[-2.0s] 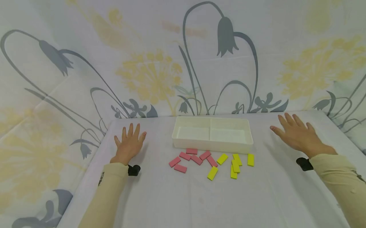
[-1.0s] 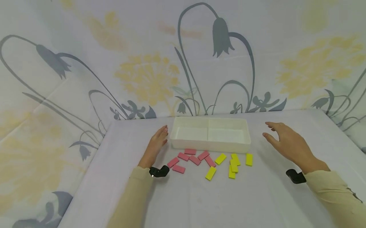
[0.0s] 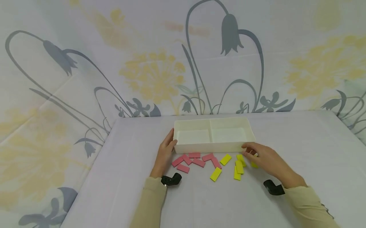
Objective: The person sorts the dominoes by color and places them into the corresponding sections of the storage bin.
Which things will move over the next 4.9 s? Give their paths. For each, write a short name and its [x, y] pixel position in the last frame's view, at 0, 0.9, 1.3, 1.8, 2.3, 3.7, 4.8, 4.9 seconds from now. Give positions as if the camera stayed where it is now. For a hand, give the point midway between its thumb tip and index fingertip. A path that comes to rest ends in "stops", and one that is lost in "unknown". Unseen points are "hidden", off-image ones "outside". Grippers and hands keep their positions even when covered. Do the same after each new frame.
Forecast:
yellow domino: [239, 167] [237, 165] [235, 158] [230, 150] [230, 146] [252, 129] [249, 133] [248, 133]
right hand: [242, 151] [236, 165] [234, 160] [230, 151] [230, 147] [252, 128] [250, 133] [250, 133]

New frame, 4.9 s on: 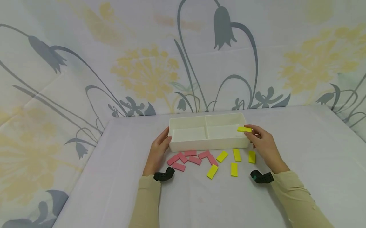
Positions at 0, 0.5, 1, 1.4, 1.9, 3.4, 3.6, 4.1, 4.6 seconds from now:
yellow domino: [252, 157] [252, 157] [252, 157] [252, 157] [252, 157] [254, 157] [253, 157] [254, 152] [255, 149]
right hand: [246, 129] [245, 129] [245, 129] [249, 129] [250, 136] [250, 157] [250, 158] [252, 152] [254, 151]

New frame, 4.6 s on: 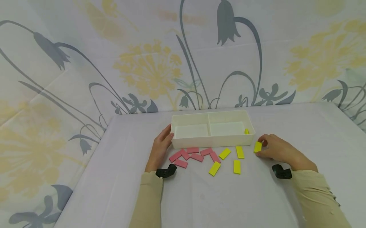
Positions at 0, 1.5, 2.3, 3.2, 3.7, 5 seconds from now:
yellow domino: [258, 147] [261, 121] [247, 120] [241, 122] [240, 132] [240, 132]
right hand: [257, 149] [262, 121] [249, 119] [243, 122] unknown

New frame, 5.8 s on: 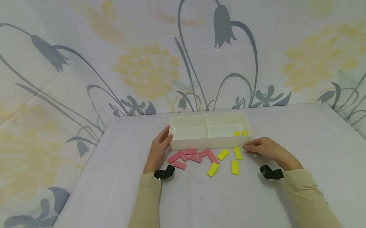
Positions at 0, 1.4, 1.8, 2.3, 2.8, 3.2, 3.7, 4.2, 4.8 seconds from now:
yellow domino: [237, 153] [233, 153] [231, 154] [230, 155] [230, 155] [231, 150] [228, 142] [231, 133] [234, 129]
right hand: [245, 148] [232, 154] [230, 155] [230, 156] [230, 156] [231, 152] [228, 144] [231, 135] [235, 130]

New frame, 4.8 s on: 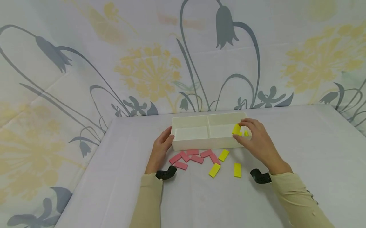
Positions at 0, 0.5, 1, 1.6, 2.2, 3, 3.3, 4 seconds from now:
right hand: [237, 130] [240, 126] [239, 125] [239, 125] [240, 125] [242, 124] [247, 121] [240, 123]

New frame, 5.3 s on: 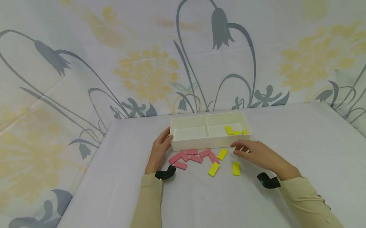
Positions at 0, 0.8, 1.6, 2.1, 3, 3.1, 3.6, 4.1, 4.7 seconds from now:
yellow domino: [236, 168] [236, 167] [235, 163] [232, 156] [231, 138] [231, 136] [231, 126] stops
right hand: [233, 151] [230, 166] [233, 166] [231, 158] [229, 139] [229, 136] [230, 127] stops

